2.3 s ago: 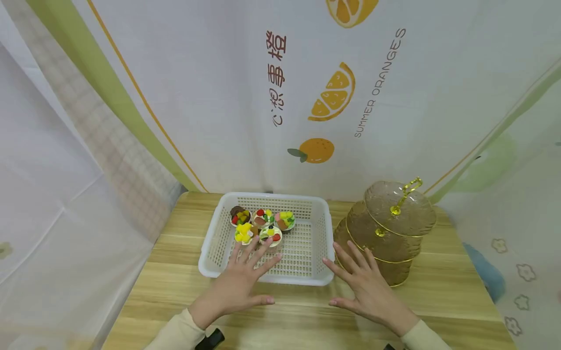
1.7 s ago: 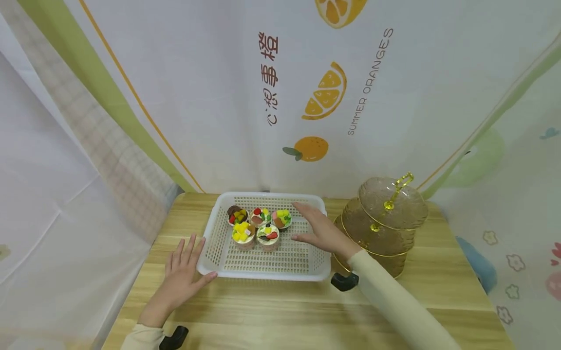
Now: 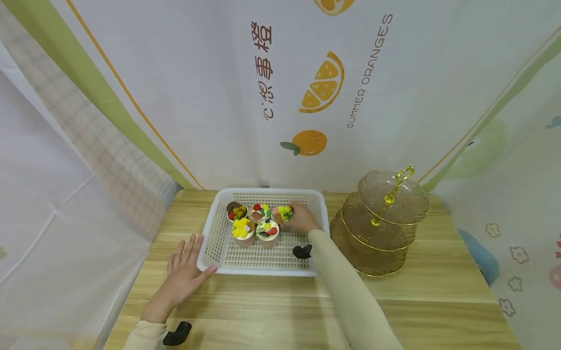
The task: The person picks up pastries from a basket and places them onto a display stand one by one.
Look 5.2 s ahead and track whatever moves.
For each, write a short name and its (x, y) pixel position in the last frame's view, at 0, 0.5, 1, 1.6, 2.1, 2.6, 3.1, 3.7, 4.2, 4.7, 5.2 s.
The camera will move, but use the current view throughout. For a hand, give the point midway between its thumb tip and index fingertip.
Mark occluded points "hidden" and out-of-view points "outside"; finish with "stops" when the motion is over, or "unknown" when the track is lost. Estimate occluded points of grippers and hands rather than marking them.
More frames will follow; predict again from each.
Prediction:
cupcake with pink, yellow and green toppings: (282, 214) (284, 199) (283, 198) (333, 222) (404, 198) (404, 197) (402, 200) (401, 202) (404, 206) stops
right hand: (279, 216) (280, 201) (282, 201) (332, 225) (404, 202) (407, 199) (405, 201) (402, 204) (406, 205) (428, 231) (379, 263)

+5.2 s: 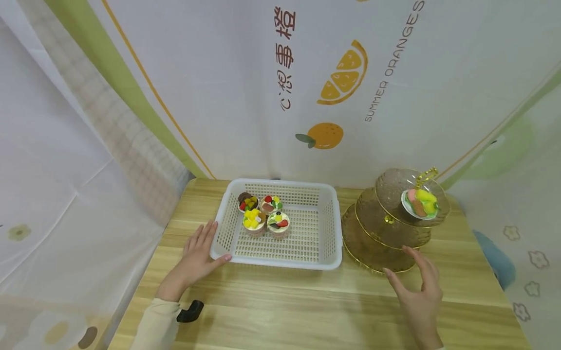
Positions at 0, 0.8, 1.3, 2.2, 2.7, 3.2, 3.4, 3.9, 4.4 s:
right hand: (393, 261) (308, 212) (278, 196) (267, 202) stops

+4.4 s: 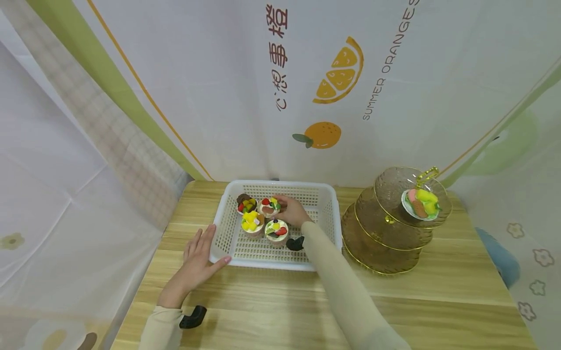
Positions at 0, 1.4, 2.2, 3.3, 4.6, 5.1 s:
cream cupcake with strawberry and brown biscuit: (270, 207) (279, 189) (308, 201) (369, 229) (378, 216) (377, 216)
right hand: (267, 207) (276, 189) (306, 202) (372, 234) (379, 222) (376, 222)

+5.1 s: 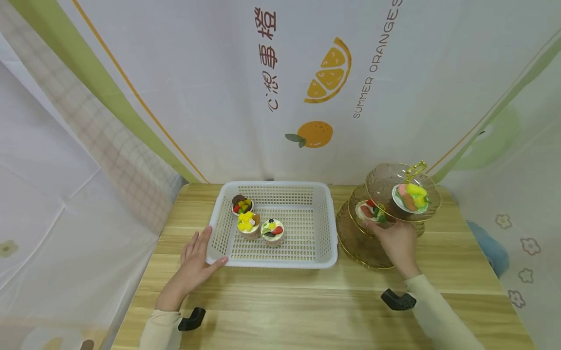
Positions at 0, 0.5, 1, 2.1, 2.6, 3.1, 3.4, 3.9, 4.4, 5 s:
right hand: (370, 218) (370, 220) (385, 237) (286, 210) (252, 194) (244, 197) (244, 198) (242, 203) stops

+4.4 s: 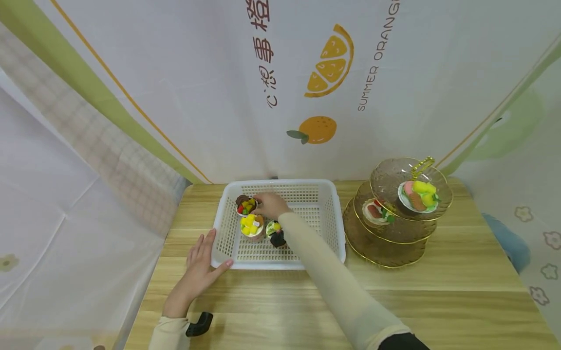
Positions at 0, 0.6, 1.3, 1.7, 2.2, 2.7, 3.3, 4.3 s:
chocolate cupcake with fruit: (246, 205) (246, 206) (248, 199) (251, 195) (259, 191) (282, 205) (354, 236) (435, 232)
right hand: (247, 205) (247, 207) (248, 203) (251, 198) (259, 193) (283, 208) (356, 240) (439, 237)

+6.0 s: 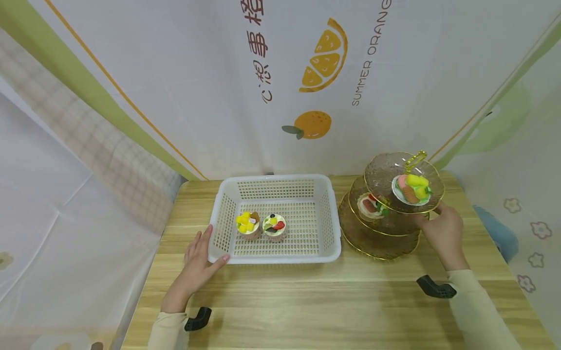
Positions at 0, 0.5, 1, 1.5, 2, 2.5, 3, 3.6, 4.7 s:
right hand: (415, 209) (423, 209) (438, 233) (396, 250) (330, 237) (283, 215) (255, 212) (245, 218) (244, 224)

